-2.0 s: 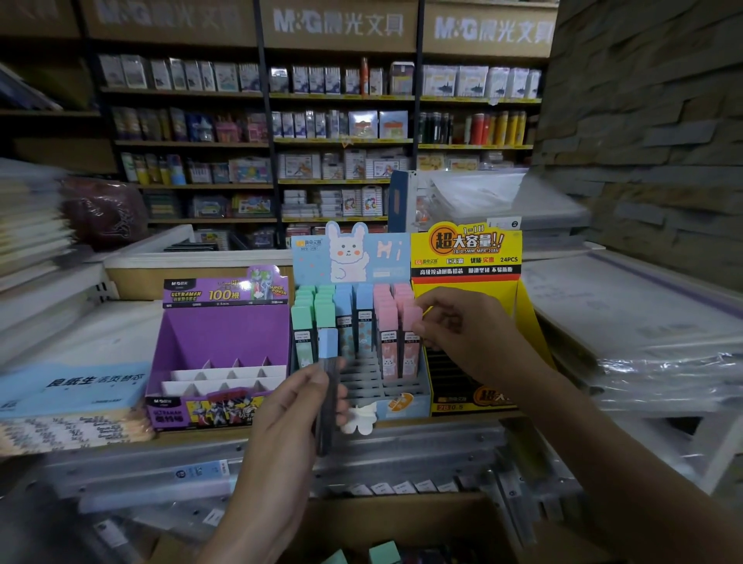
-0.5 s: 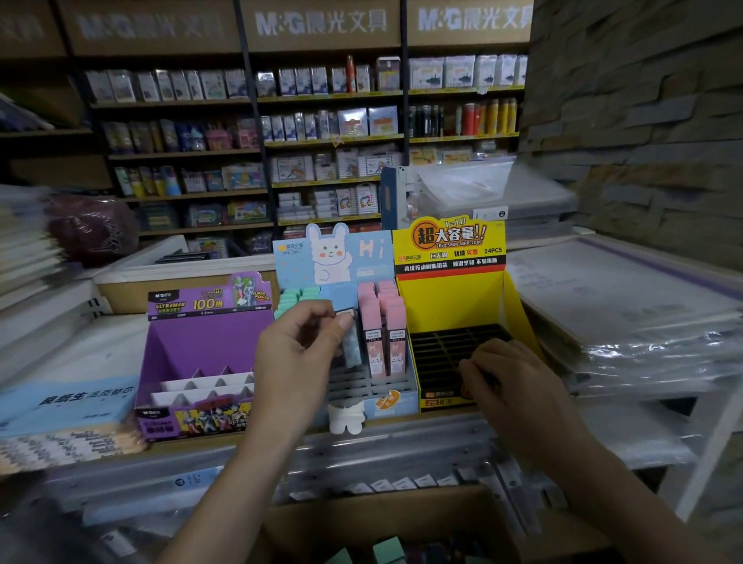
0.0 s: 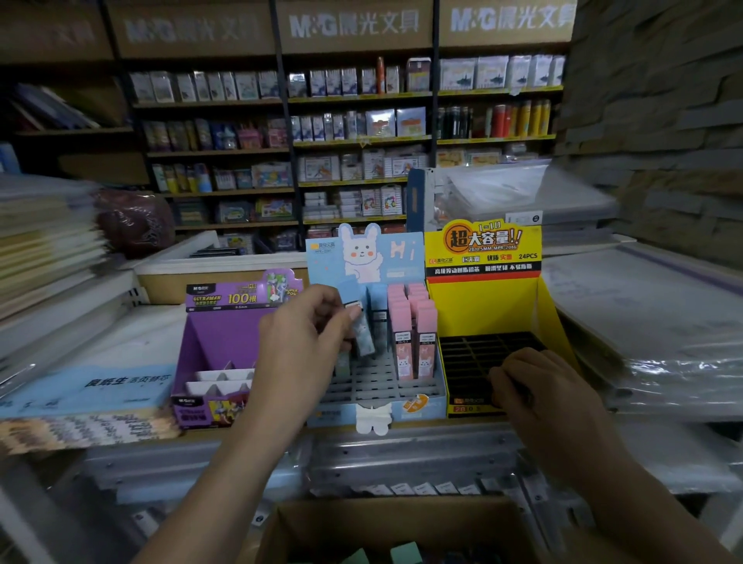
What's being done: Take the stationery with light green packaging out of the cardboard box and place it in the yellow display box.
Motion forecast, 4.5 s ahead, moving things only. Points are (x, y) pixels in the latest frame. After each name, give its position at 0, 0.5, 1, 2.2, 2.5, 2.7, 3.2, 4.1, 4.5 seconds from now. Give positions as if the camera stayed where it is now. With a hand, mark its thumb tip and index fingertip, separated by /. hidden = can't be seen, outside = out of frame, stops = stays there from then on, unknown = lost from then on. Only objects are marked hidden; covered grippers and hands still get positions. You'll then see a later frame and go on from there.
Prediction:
blue-capped pencil lead case: (361, 328) (378, 323) stops
left hand: (351, 309)/(347, 313) (372, 294)/(366, 282) (365, 291)/(362, 283) (379, 288)/(379, 282) (379, 293)/(377, 287) (381, 292)/(378, 287) (373, 296)/(375, 277) outside outside
right hand: (495, 376)/(501, 397) (498, 376)/(503, 396) (496, 377)/(501, 396) (480, 412)/(484, 386) (479, 413)/(482, 385) (480, 412)/(483, 386) (480, 422)/(483, 388) outside outside

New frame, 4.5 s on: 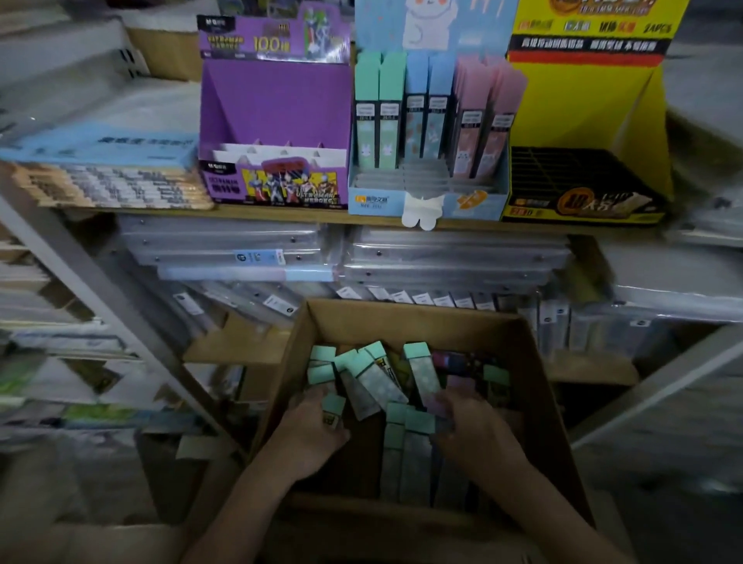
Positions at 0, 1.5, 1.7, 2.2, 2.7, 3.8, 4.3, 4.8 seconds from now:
light green dotted lead case: (417, 457) (394, 463) (396, 462) (385, 456) (379, 453) (390, 423) (397, 395) (402, 376)
light green labelled lead case: (331, 416) (364, 457) (363, 454) (367, 457) hidden hidden hidden (391, 367)
light green dotted lead case: hidden hidden hidden hidden hidden hidden (373, 400) (374, 372)
left hand: (349, 425)/(333, 381) (372, 461)/(381, 426) (369, 453)/(379, 421) (375, 465)/(388, 433) (377, 458)/(382, 424) (383, 418)/(389, 394) (381, 371)/(385, 356) (390, 374)/(389, 355)
right hand: (427, 426)/(431, 401) (425, 447)/(429, 402) (426, 441)/(425, 411) (399, 448)/(414, 418) (404, 452)/(402, 431) (392, 429)/(396, 403) (385, 398)/(376, 371) (392, 373)/(377, 355)

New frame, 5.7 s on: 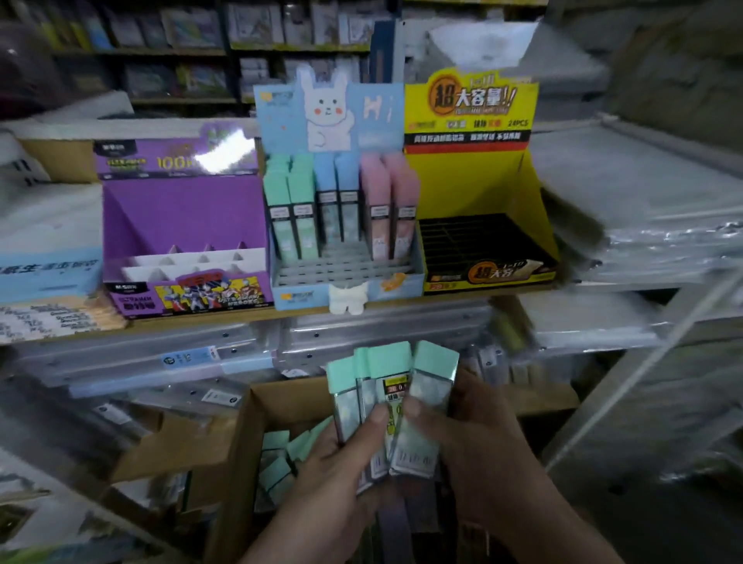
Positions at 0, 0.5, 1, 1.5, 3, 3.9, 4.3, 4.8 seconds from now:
light green dotted lead case: (425, 409) (556, 326) (556, 175) (479, 148) (449, 179) (489, 155) (515, 139) (515, 139)
light green labelled lead case: (392, 401) (479, 328) (442, 244) (438, 228) (432, 244) (472, 226) (483, 155) (481, 170)
light green dotted lead case: (370, 407) (470, 326) (419, 237) (425, 226) (417, 247) (463, 220) (441, 246) (426, 257)
light green dotted lead case: (347, 413) (449, 341) (396, 252) (409, 244) (402, 268) (446, 245) (412, 254) (395, 265)
left hand: (392, 417)/(397, 400) (519, 350)/(496, 316) (470, 246)/(446, 245) (471, 228)/(450, 220) (456, 245)/(447, 241) (495, 217)/(487, 221) (456, 232)/(449, 238) (439, 236)/(428, 242)
right hand: (400, 404)/(400, 371) (528, 303)/(503, 288) (561, 147)/(553, 144) (473, 117)/(471, 108) (456, 156)/(438, 144) (477, 173)/(467, 157) (502, 112)/(504, 99) (488, 147)/(502, 134)

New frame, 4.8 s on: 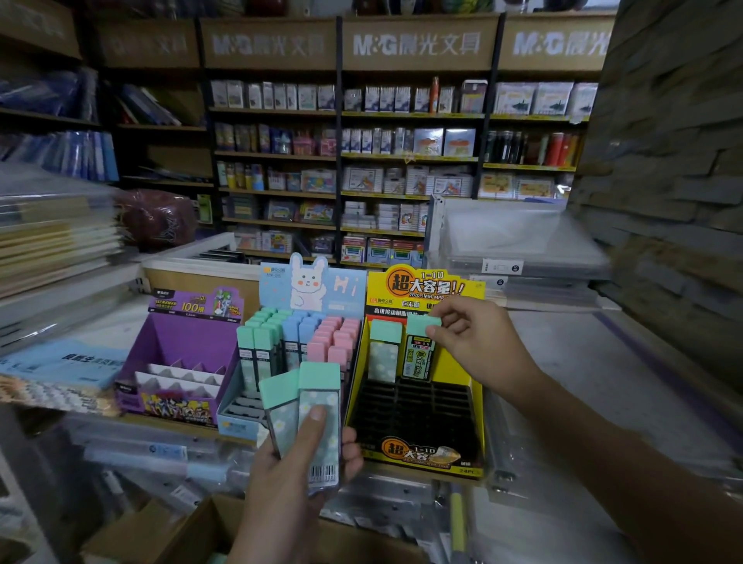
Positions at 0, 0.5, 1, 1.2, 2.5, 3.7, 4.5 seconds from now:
light green dotted lead case: (319, 424) (321, 429) (326, 430) (332, 430) (385, 345) (379, 355) (385, 361)
light green dotted lead case: (286, 426) (286, 429) (291, 428) (295, 429) (304, 444) (316, 418) (382, 320)
left hand: (326, 410)/(336, 408) (328, 417)/(339, 415) (333, 427)/(341, 417) (339, 425)/(346, 414) (308, 420)/(321, 412) (322, 410)/(328, 396) (387, 313)/(384, 293)
right hand: (429, 329)/(431, 324) (429, 329)/(429, 319) (435, 331)/(422, 322) (437, 329)/(423, 320) (406, 324)/(407, 319) (411, 337)/(396, 326) (508, 397)/(509, 402)

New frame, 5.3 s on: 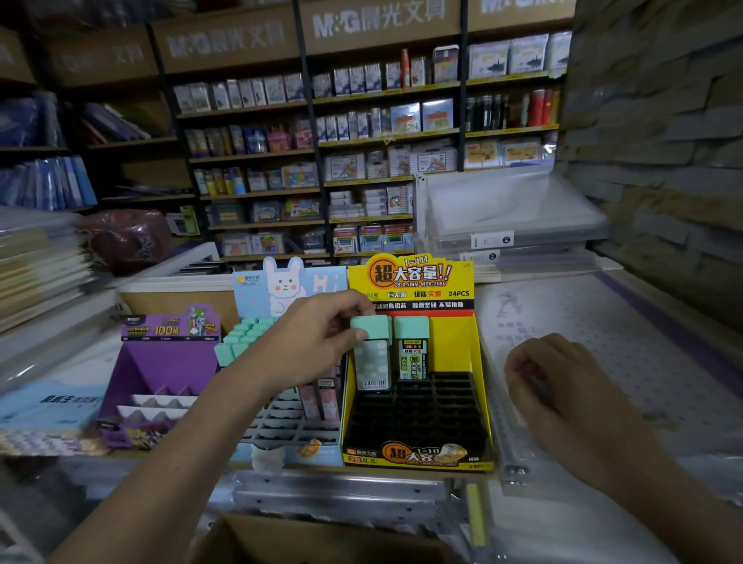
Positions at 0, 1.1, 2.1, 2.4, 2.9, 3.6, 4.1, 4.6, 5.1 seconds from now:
left hand: (364, 329)/(373, 319) (352, 342)/(356, 329) outside outside outside outside outside outside outside
right hand: (514, 383)/(513, 388) (514, 382)/(516, 391) outside outside outside outside outside outside outside

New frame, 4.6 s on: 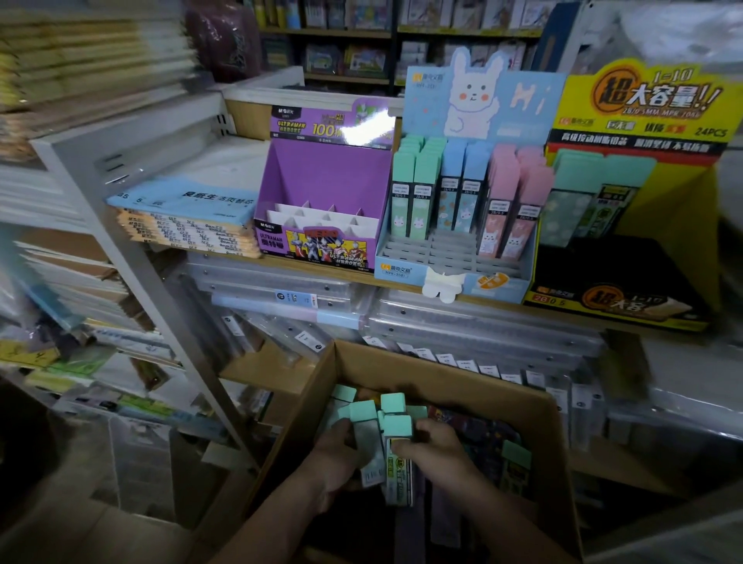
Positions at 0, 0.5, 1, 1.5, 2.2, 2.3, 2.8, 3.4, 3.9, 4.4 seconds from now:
light green labelled lead case: (398, 461) (412, 443) (436, 434) (503, 420) (742, 213) outside (683, 171) (680, 186) (661, 194) (657, 191)
bunch of light green lead cases: (368, 443) (386, 427) (416, 407) (449, 395) (564, 287) (569, 274) (578, 243) (567, 246) (566, 252) (604, 241)
left hand: (368, 453)/(374, 431) (396, 440)/(394, 416) (421, 413)/(443, 412) (466, 397)/(467, 371) (596, 286)/(583, 270) (609, 274)/(578, 262) (576, 216)/(594, 223) (563, 224)/(577, 226) (569, 231)/(569, 236) (614, 221)/(601, 223)
right hand: (392, 449)/(389, 437) (405, 428)/(394, 421) (427, 417)/(419, 401) (475, 392)/(468, 360) (731, 163)/outside outside (696, 140)/(700, 128) (688, 159)/(700, 144) (676, 167)/(672, 157) (697, 151)/(697, 144)

